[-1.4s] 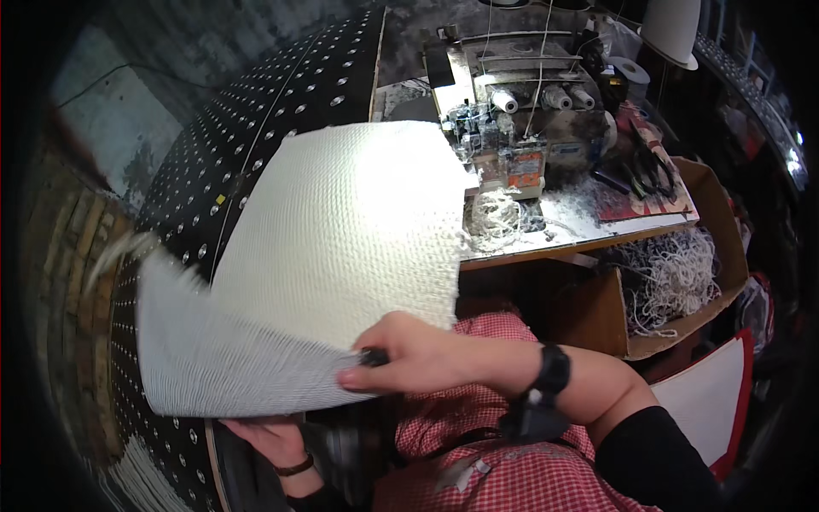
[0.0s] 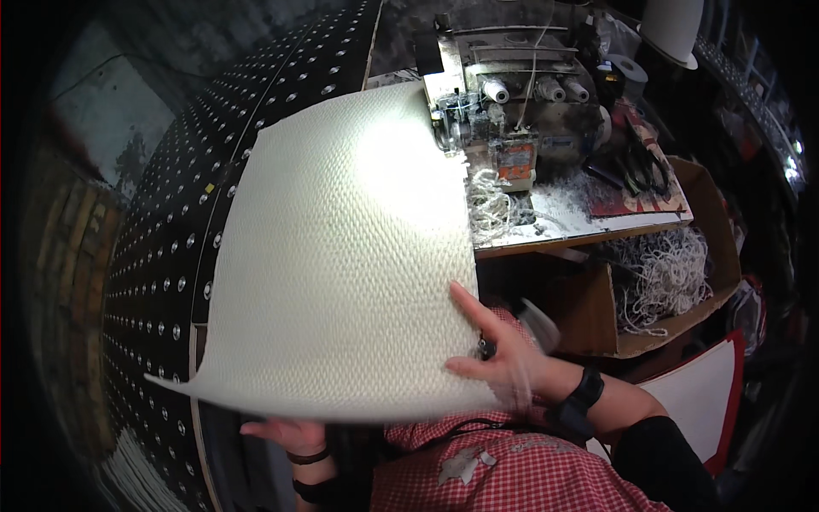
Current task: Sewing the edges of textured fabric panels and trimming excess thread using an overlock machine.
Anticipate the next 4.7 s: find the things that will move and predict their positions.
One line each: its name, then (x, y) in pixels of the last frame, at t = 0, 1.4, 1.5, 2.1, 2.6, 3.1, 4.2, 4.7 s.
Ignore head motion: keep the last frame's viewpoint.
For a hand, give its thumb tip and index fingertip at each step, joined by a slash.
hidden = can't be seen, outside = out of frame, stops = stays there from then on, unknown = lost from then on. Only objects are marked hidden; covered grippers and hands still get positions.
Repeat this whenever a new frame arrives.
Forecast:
white textured fabric panel: (346, 256) (357, 144) (353, 131) (332, 115) (313, 109) (335, 103) (303, 105) (289, 279)
red and black lighter: (486, 347) (520, 331) (520, 328) (496, 325) (456, 236) (417, 186) (373, 158) (339, 243)
left hand: (250, 423)/(260, 366) (268, 184)/(260, 165) (272, 170)/(265, 155) (252, 167)/(247, 159) (377, 160)/(398, 152) (386, 165)/(383, 157) (355, 154)/(349, 144) (349, 429)/(331, 371)
right hand: (452, 368)/(454, 290) (486, 321)/(476, 299) (487, 318)/(476, 299) (468, 325)/(459, 314) (448, 243)/(434, 234) (422, 166)/(409, 194) (364, 167)/(378, 153) (356, 257)/(355, 239)

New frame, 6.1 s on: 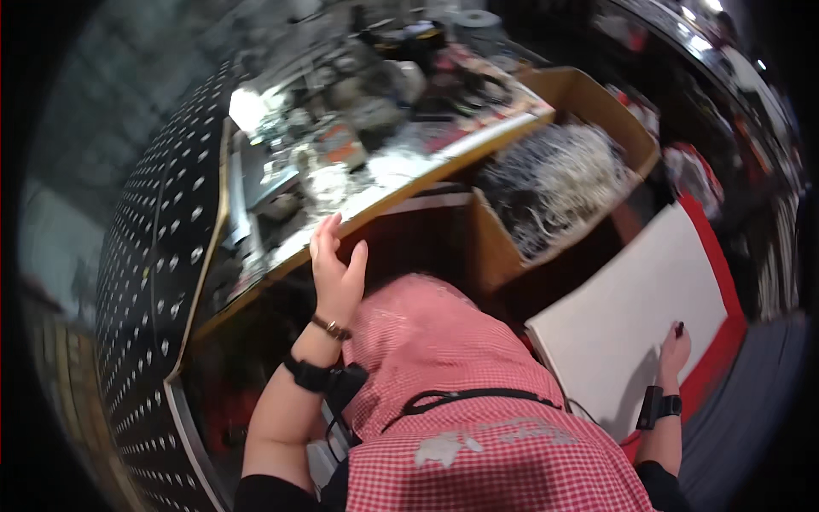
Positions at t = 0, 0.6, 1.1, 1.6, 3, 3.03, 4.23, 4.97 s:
white textured fabric panel: (633, 320) (612, 260) stops
white textured fabric panel: hidden hidden hidden hidden (220, 316) (220, 316) (211, 226) (185, 240)
red and black lighter: (678, 330) hidden hidden hidden (302, 195) (302, 196) (325, 216) (281, 224)
bunch of white fabric trimmings: (328, 187) (363, 197) hidden hidden hidden hidden hidden hidden
left hand: (359, 252)/(339, 224) (324, 289)/(312, 262) unknown
right hand: (665, 325)/(671, 322) (396, 176)/(388, 163) unknown

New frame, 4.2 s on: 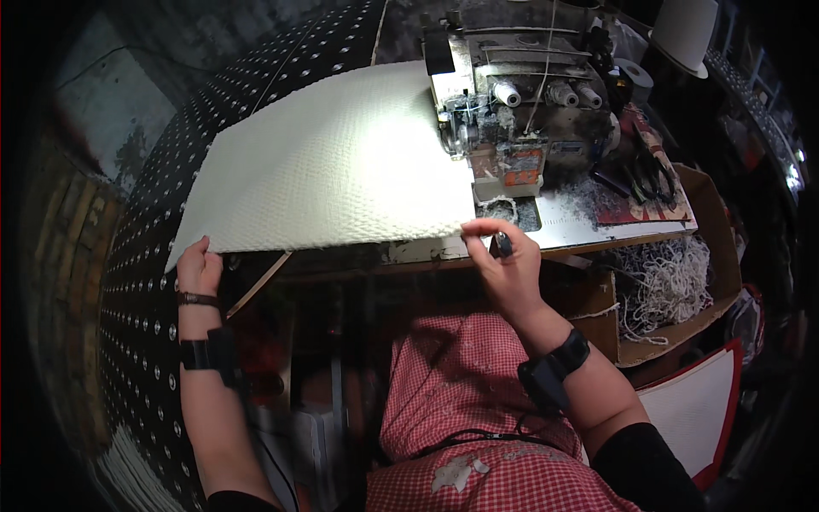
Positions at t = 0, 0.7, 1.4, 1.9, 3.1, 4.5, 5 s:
white textured fabric panel: (339, 173) (295, 171) (326, 275) (336, 315) (342, 268) (335, 118) (310, 281)
red and black lighter: (502, 244) (460, 236) (485, 189) (470, 203) (493, 364) (472, 213) (483, 203)
left hand: (202, 235)/(207, 229) (198, 298)/(202, 282) (208, 433)/(217, 395) (238, 487)/(249, 445) (198, 388)/(206, 360) (224, 180)/(227, 177) (265, 420)/(263, 378)
right hand: (472, 236)/(470, 229) (427, 233)/(421, 206) (454, 187)/(457, 168) (445, 206)/(449, 178) (456, 379)/(465, 304) (459, 204)/(460, 176) (450, 196)/(451, 167)

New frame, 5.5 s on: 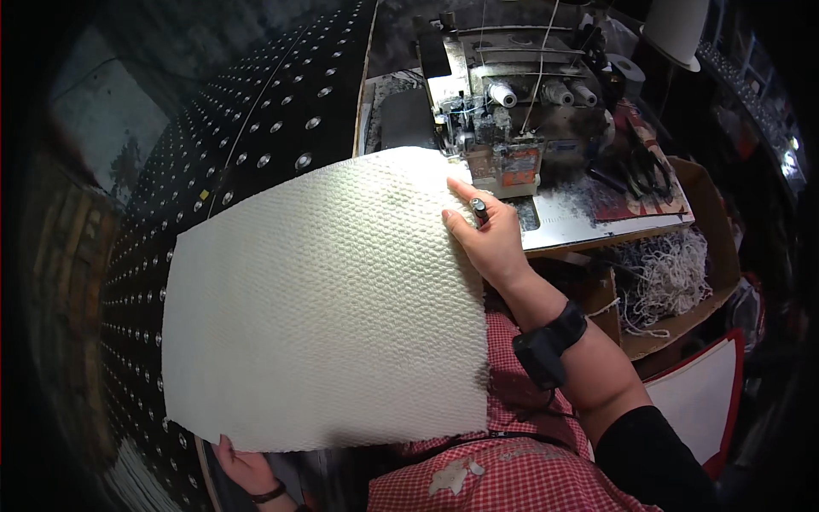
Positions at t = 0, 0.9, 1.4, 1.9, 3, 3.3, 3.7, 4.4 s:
white textured fabric panel: (326, 307) (334, 221) (334, 158) (295, 169) (338, 318) (343, 297) (340, 263) (352, 242)
red and black lighter: (480, 211) (511, 278) (489, 207) (479, 227) (486, 223) (486, 257) (494, 332) (503, 357)
left hand: (223, 437)/(215, 417) (191, 299)/(194, 286) (202, 230)/(207, 229) (191, 291)/(196, 272) (245, 490)/(240, 458) (261, 473)/(254, 427) (252, 424)/(252, 375) (215, 310)/(236, 287)
right hand: (448, 213)/(452, 183) (472, 277)/(471, 249) (468, 207)/(465, 197) (453, 219)/(451, 196) (453, 222)/(453, 198) (457, 256)/(460, 219) (457, 356)/(455, 279) (464, 368)/(457, 320)

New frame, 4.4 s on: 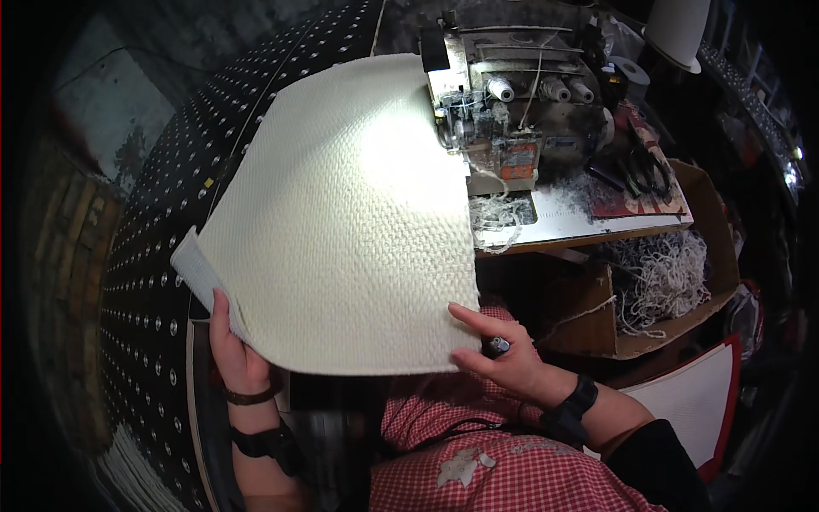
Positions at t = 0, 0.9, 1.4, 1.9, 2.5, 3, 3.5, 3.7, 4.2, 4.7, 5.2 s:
white textured fabric panel: (352, 230) (364, 126) (340, 111) (310, 112) (327, 103) (328, 95) (325, 95) (329, 92) (329, 94) (326, 93) (276, 152)
red and black lighter: (495, 347) (516, 289) (512, 296) (460, 258) (415, 185) (410, 176) (411, 189) (407, 183) (402, 183) (400, 177) (382, 173)
left hand: (216, 293)/(237, 272) (270, 149)/(269, 148) (254, 142)/(254, 141) (384, 179)/(410, 151) (374, 165)/(379, 151) (351, 149)/(369, 142) (374, 156)/(371, 144) (374, 153)/(368, 144) (371, 155)/(364, 147) (371, 152)/(364, 143) (262, 277)/(259, 258)
right hand: (457, 357)/(450, 309) (483, 280)/(472, 260) (482, 288)/(472, 273) (453, 269)/(447, 255) (426, 156)/(390, 178) (408, 156)/(381, 156) (421, 159)/(397, 193) (414, 158)/(398, 188) (407, 156)/(390, 193) (408, 152)/(391, 180) (365, 140)/(364, 169)

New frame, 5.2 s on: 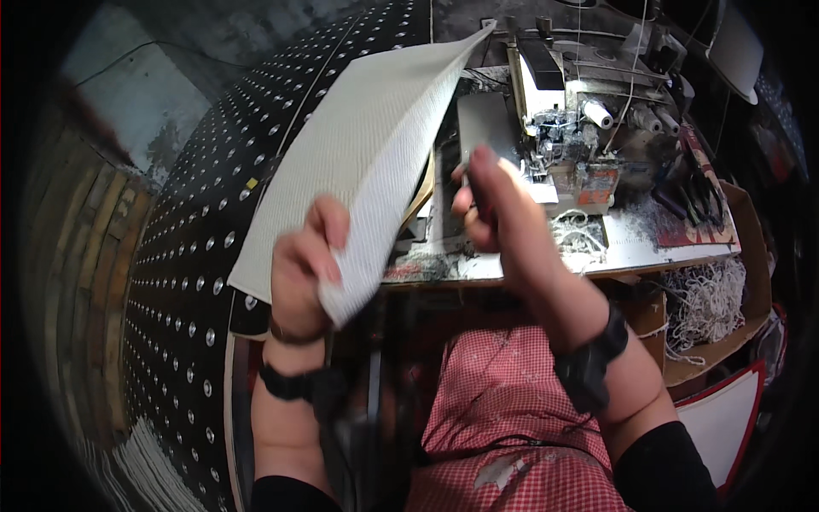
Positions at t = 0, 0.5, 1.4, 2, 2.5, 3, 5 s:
white textured fabric panel: (352, 160) (439, 437) (674, 452) (715, 446) stops
red and black lighter: (479, 195) (576, 459) outside hidden hidden hidden (567, 221)
left hand: (346, 314)/(339, 289) (321, 273)/(285, 238) (605, 409)/(626, 383) (561, 257)/(549, 230) (263, 381)/(249, 362) unknown
right hand: (465, 157)/(455, 187) (581, 456)/(554, 451) (651, 509)/outside (677, 290)/(676, 280) (672, 248)/(665, 220) unknown

